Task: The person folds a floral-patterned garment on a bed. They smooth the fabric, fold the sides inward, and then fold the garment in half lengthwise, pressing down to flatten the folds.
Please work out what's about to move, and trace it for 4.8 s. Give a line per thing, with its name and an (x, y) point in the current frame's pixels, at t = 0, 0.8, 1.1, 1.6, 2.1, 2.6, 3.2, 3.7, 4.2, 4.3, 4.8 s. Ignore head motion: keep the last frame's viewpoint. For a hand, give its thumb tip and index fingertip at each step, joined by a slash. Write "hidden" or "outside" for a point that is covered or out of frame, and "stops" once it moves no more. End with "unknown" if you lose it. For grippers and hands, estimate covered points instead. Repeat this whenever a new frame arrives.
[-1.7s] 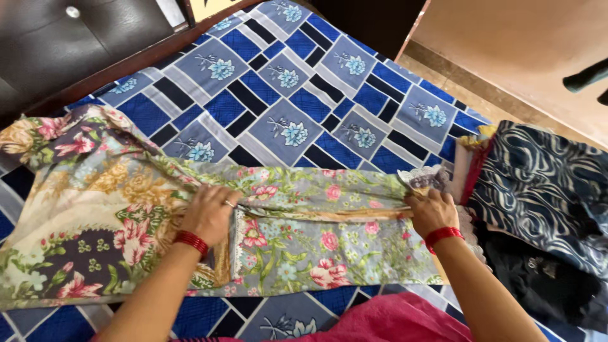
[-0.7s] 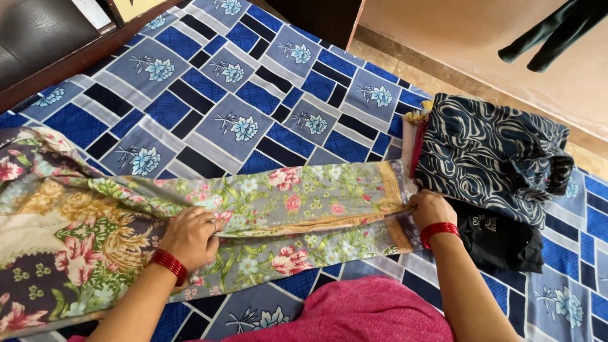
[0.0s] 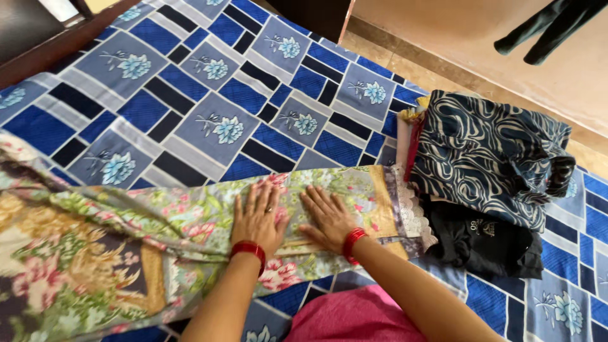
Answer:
floral-patterned garment: (173, 249) (170, 236) (172, 239) (173, 242) (178, 254) (174, 258) (169, 249) (169, 252) (170, 241) (187, 239) (184, 226)
left hand: (286, 215)/(275, 185) (281, 212)/(269, 179) (282, 210)/(271, 174) (285, 220)/(270, 186) (242, 258)/(242, 251) (260, 263)/(253, 249) (271, 250)/(266, 204) (270, 249)/(259, 215) (208, 211)/(196, 188) (176, 189)/(169, 172) outside
right hand: (301, 226)/(305, 192) (370, 162)/(375, 159) (293, 227)/(295, 191) (346, 209)/(356, 173) (386, 239)/(375, 219) (394, 242)/(385, 219) (310, 228)/(310, 192) (284, 234)/(275, 201) (227, 216)/(229, 185) (221, 212)/(226, 181) (220, 209)/(224, 176)

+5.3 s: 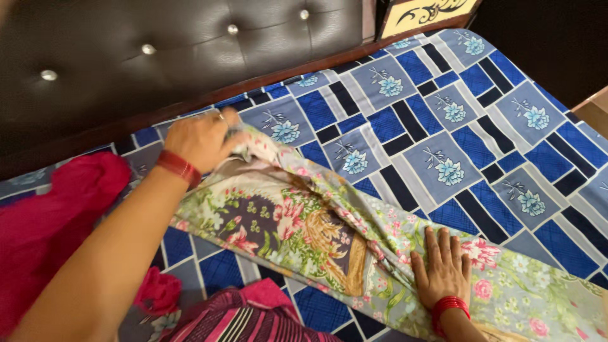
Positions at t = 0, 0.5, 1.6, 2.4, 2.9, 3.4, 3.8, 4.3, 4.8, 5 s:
floral-patterned garment: (375, 256) (379, 259) (378, 246) (374, 246) (387, 247) (384, 245) (385, 248) (383, 249) (384, 249) (378, 249)
left hand: (242, 138)/(229, 126) (233, 178)/(217, 165) (230, 145)/(236, 156) (216, 167)/(224, 151) (236, 141)/(226, 147) (219, 127)/(219, 130) (222, 143)/(215, 154) (209, 146)/(217, 153) (221, 131)/(218, 127) (257, 160)/(246, 152)
right hand: (412, 254)/(430, 227) (399, 233)/(429, 219) (385, 231)/(397, 205) (331, 231)/(342, 194) (383, 220)/(397, 196) (389, 228)/(395, 201) (387, 230)/(396, 201) (387, 233)/(398, 203) (383, 234)/(393, 203) (382, 237)/(394, 206)

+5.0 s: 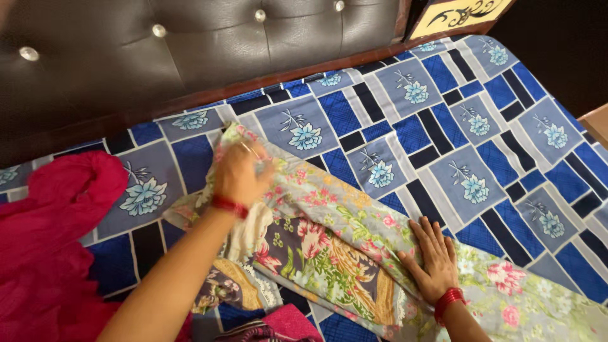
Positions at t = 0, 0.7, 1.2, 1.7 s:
floral-patterned garment: (401, 271) (401, 279) (407, 288) (403, 287)
left hand: (272, 165)/(261, 156) (280, 231)/(284, 183) (291, 204)/(268, 171) (289, 228)/(289, 225)
right hand: (400, 254)/(414, 221) (398, 252)/(410, 221) (420, 270)/(453, 243) (420, 301)/(425, 295)

